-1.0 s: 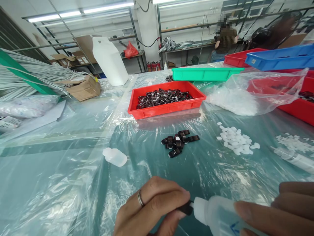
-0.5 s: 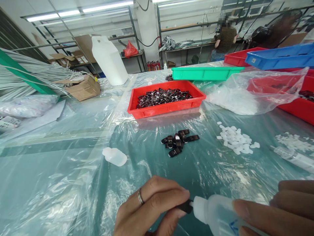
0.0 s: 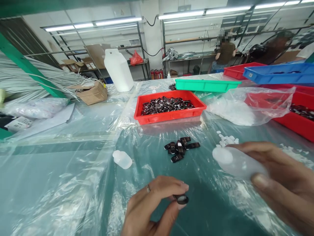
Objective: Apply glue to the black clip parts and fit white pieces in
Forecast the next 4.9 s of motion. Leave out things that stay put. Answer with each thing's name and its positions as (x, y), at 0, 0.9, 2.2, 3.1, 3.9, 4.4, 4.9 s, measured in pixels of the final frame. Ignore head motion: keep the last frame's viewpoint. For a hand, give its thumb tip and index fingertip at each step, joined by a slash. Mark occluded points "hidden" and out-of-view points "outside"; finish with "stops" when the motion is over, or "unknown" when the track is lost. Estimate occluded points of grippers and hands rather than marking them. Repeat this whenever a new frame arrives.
translucent glue squeeze bottle: (240, 164) (184, 213) stops
black clip part: (181, 199) (160, 181) (156, 202) (158, 205) (157, 174) (162, 178) (162, 179)
small white oval piece: hidden hidden (164, 198) (168, 197) (162, 168) (168, 173) (169, 176)
left hand: (177, 197)/(188, 191) (161, 185)/(165, 181) (163, 202)/(171, 204) (167, 200)/(174, 208) (162, 182)/(162, 169) (170, 187)/(168, 171) (170, 189)/(170, 175)
right hand: (250, 170)/(240, 151) (221, 144)/(221, 145) (172, 204)/(159, 202) (176, 209)/(164, 221) (294, 143)/(292, 139) (281, 157)/(278, 151) (284, 157)/(282, 153)

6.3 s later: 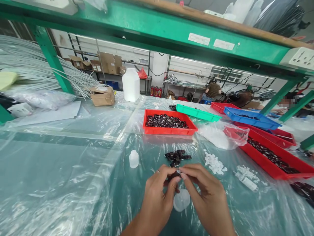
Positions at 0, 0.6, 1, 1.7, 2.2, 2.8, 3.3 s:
translucent glue squeeze bottle: (182, 200) (182, 200) (182, 200) (182, 200) (182, 200) (197, 181) (200, 179)
black clip part: (186, 157) (186, 157) (186, 157) (189, 157) (178, 169) (178, 172) (178, 175)
left hand: (177, 176)/(182, 176) (173, 175)/(179, 175) (175, 133)/(171, 132) (172, 161)/(170, 163) (179, 172)/(183, 170) (178, 174)/(186, 169) (179, 176)/(187, 171)
right hand: (184, 175)/(178, 173) (183, 181)/(174, 174) (207, 159)/(201, 147) (189, 157)/(189, 154) (191, 173)/(186, 165) (196, 187)/(198, 171) (202, 184)/(195, 161)

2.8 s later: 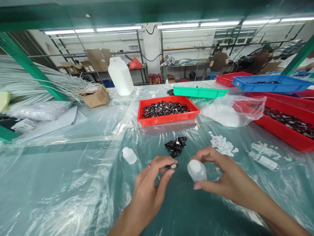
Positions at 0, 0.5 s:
right hand: (192, 183)/(194, 162) (198, 179)/(188, 153)

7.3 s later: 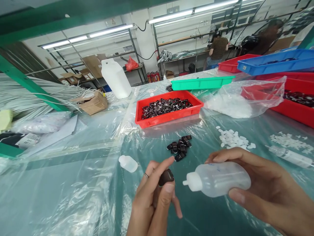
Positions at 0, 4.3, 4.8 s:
translucent glue squeeze bottle: (220, 179) hidden (211, 164)

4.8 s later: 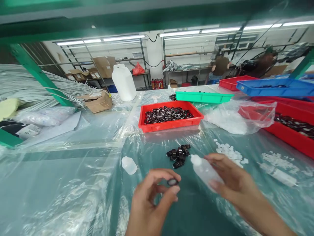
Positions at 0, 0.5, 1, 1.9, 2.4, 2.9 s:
translucent glue squeeze bottle: (207, 172) (180, 205) stops
black clip part: (172, 182) (162, 176) (170, 204) (175, 202) (167, 182) (171, 183)
small white oval piece: hidden hidden hidden (183, 199) (173, 177) (178, 177)
left hand: (173, 181)/(173, 182) (164, 180)/(164, 174) (164, 200)/(174, 206) (175, 204)/(184, 200) (168, 190)/(168, 178) (175, 192)/(172, 178)
right hand: (205, 177)/(203, 160) (190, 213)/(183, 177) (213, 158)/(214, 156) (189, 206)/(181, 209) (254, 172)/(245, 156) (290, 172)/(288, 167)

